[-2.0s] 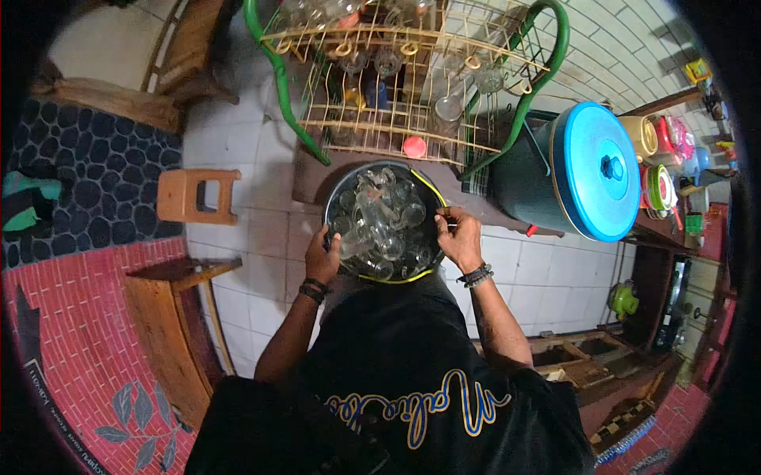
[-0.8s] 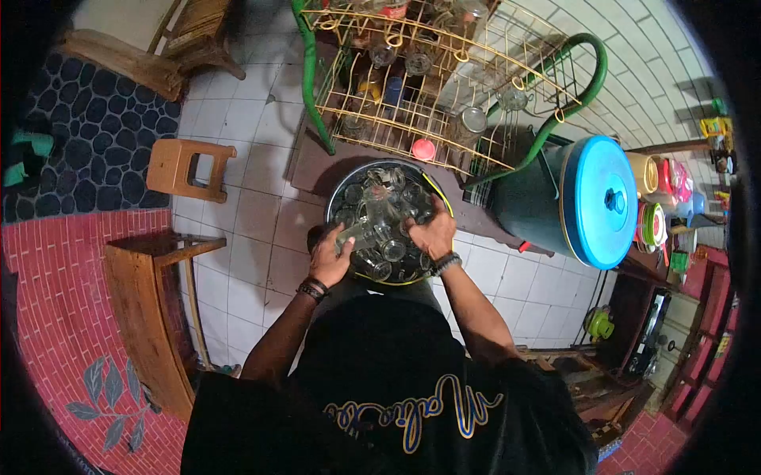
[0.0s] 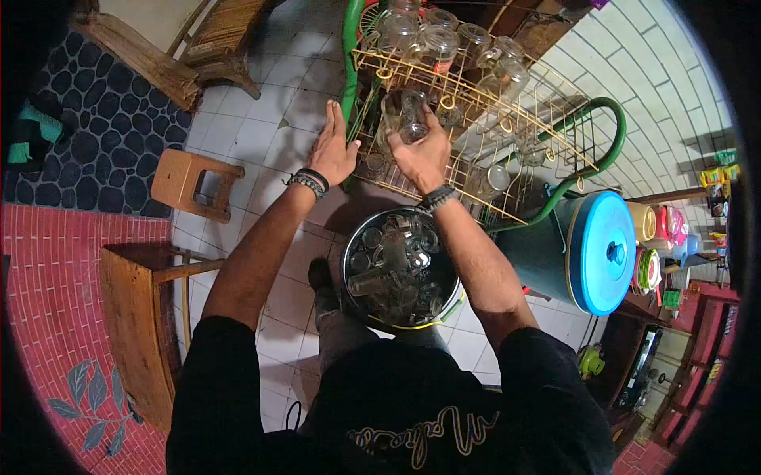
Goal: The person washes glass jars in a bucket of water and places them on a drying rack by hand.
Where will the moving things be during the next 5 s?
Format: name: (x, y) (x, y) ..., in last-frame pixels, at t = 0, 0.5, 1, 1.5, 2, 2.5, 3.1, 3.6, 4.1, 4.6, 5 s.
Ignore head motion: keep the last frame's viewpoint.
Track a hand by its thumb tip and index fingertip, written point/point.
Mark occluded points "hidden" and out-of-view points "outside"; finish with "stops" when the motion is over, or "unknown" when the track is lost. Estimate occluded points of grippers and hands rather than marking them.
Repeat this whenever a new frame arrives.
clear glass mug: (405, 115) (389, 90) (385, 88) (392, 95) (386, 86) hidden hidden hidden hidden hidden hidden
clear glass jar mug: (504, 81) (504, 81) (504, 81) (504, 81) (504, 81) (504, 81) (494, 62) (495, 64) hidden hidden hidden
left hand: (355, 141)/(333, 100) (354, 145)/(334, 102) (351, 148)/(333, 101) (348, 152)/(332, 101) (349, 151)/(333, 100) (350, 151)/(335, 101) (350, 151)/(334, 101) (352, 149)/(335, 98) (349, 204)/(340, 173) (351, 285)/(345, 265) (376, 296)/(371, 272)
right hand: (393, 132)/(424, 107) (370, 94)/(391, 96) (364, 98)/(394, 85) (369, 109)/(396, 86) (375, 96)/(389, 84) (507, 87)/(518, 68) (479, 75)/(493, 41) (486, 69)/(499, 44) (487, 278)/(486, 275) (442, 277)/(442, 273) (413, 264)/(427, 259)

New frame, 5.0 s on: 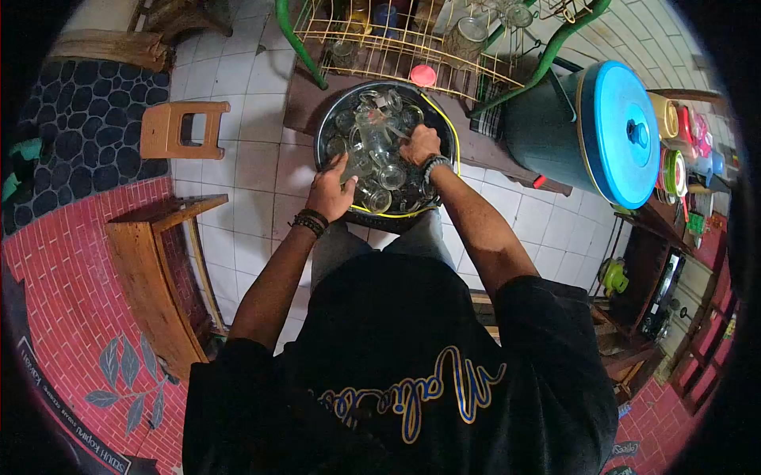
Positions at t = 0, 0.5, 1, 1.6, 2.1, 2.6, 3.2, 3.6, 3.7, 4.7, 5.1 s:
metal fork: hidden hidden (442, 143) (542, 195) (629, 274) (689, 256) (693, 212) (714, 246) (714, 246) hidden hidden
left hand: (353, 179)/(345, 154) (352, 179)/(344, 153) (352, 176)/(340, 154) (472, 206)/(469, 180) (513, 262)/(514, 246) (504, 237)/(497, 226) (632, 255)/(628, 241) (678, 274)/(675, 269) (678, 270)/(675, 263) (664, 285)/(662, 274) (639, 278)/(634, 266)
right hand: (398, 144)/(414, 138) (406, 141)/(421, 135) (450, 148)/(450, 146) (515, 200)/(514, 203) (604, 274)/(601, 271) (675, 260)/(672, 261) (683, 208)/(680, 209) (694, 330)/(691, 327) (692, 374)/(684, 372) (670, 388)/(669, 371) (633, 379)/(632, 361)

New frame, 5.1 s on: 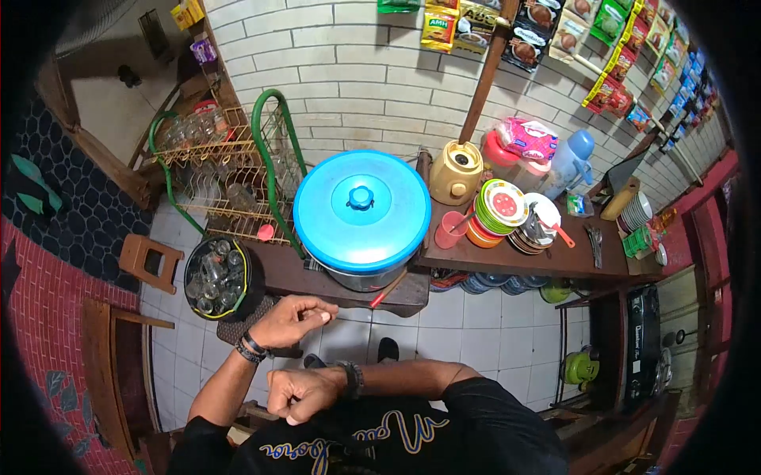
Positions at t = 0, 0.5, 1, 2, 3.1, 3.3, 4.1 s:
blue round plastic lid: (361, 209) (361, 209) (361, 209) (354, 209) (350, 186) (353, 202) (353, 209)
left hand: (326, 317)/(335, 311) (311, 318)/(320, 311) (251, 343)/(259, 342) (266, 287)/(272, 279) (293, 268)/(304, 252) (264, 274)/(271, 263) (206, 328)/(210, 321)
right hand: (296, 429)/(306, 408) (287, 415)/(266, 405) (249, 376)/(256, 374) (351, 195)/(361, 186) (354, 158)/(366, 145) (349, 187)/(358, 173) (343, 198)/(361, 180)

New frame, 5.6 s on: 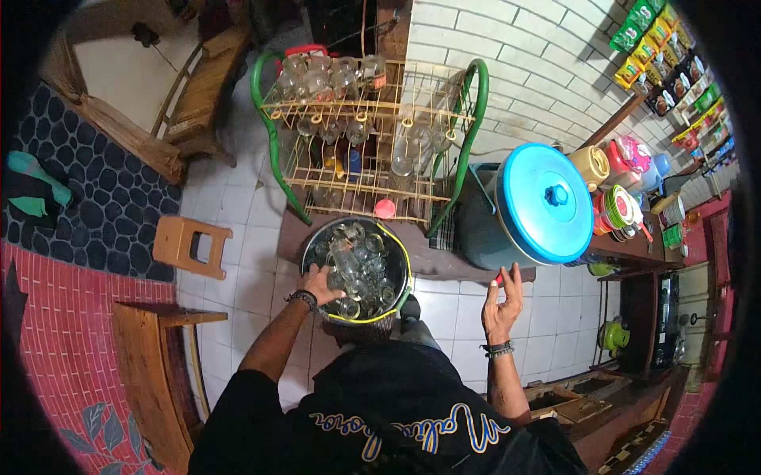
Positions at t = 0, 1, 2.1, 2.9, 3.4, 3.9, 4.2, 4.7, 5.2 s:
tall clear drinking glass: (335, 281) (382, 279) (416, 63) (393, 69) hidden hidden hidden (401, 76) (401, 76)
left hand: (342, 294)/(329, 268) (375, 282)/(368, 259) (365, 303)/(353, 278) (345, 321)/(334, 305) (315, 303)/(305, 291) (333, 285)/(329, 276) (348, 297)/(339, 279) (347, 317)/(324, 290) (347, 316)/(328, 301)
right hand: (495, 285)/(503, 268) (407, 273)/(394, 276) (415, 60)/(434, 44) (384, 78)/(405, 61) (410, 185)/(413, 166) (433, 291)/(434, 282) (424, 290)/(426, 279) (359, 295)/(363, 279) (345, 296)/(357, 277)

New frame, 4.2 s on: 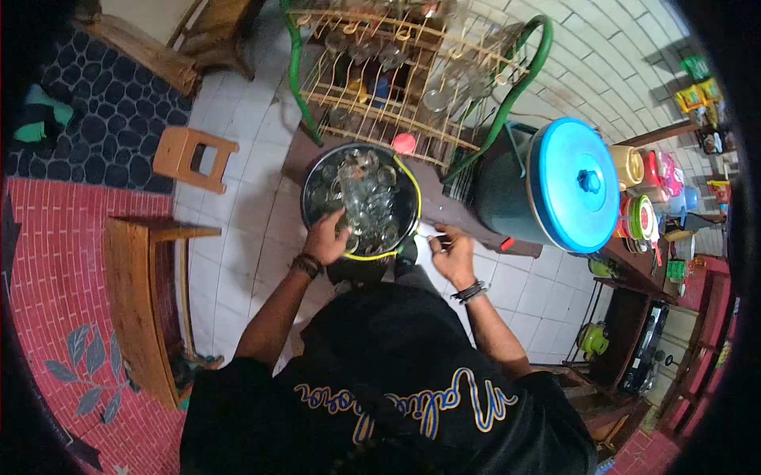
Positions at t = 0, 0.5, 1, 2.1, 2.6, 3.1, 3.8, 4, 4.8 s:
clear glass jar: hidden (359, 231) (349, 234) (443, 117) (476, 14) (430, 3) (417, 8) stops
left hand: (348, 230)/(342, 209) (343, 251)/(324, 218) (343, 250)/(326, 230) (355, 96)/(338, 50) (359, 57)/(354, 18) (354, 61)/(352, 22) (356, 59)/(353, 20) (355, 60)/(354, 22) (417, 35)/(389, 27)
right hand: (432, 240)/(436, 228) (361, 231)/(368, 213) (345, 228)/(362, 210) (444, 126)/(444, 105) (475, 20)/(496, 1) (437, 16)/outside (422, 23)/outside outside (445, 226)/(444, 225)

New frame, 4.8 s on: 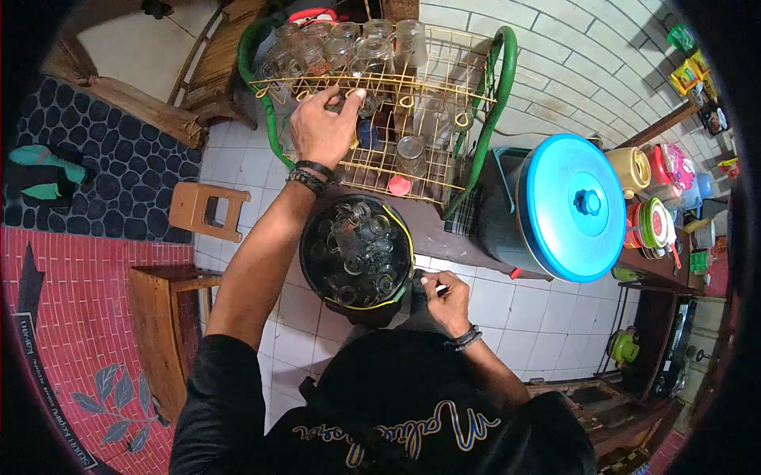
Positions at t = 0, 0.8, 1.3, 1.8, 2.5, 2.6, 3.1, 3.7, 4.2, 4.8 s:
left hand: (360, 94)/(336, 89) (355, 98)/(352, 97) (356, 122)/(361, 129) (359, 224)/(367, 216) outside outside (239, 288)/(230, 256) (331, 241)/(320, 228) (334, 247)/(325, 234) (332, 247)/(326, 231)
right hand: (428, 279)/(428, 277) (439, 287)/(437, 283) (440, 286)/(440, 289) (480, 274)/(484, 265) outside outside (451, 294)/(458, 291) (425, 307)/(428, 308) (447, 310)/(448, 310) (452, 306)/(452, 306)

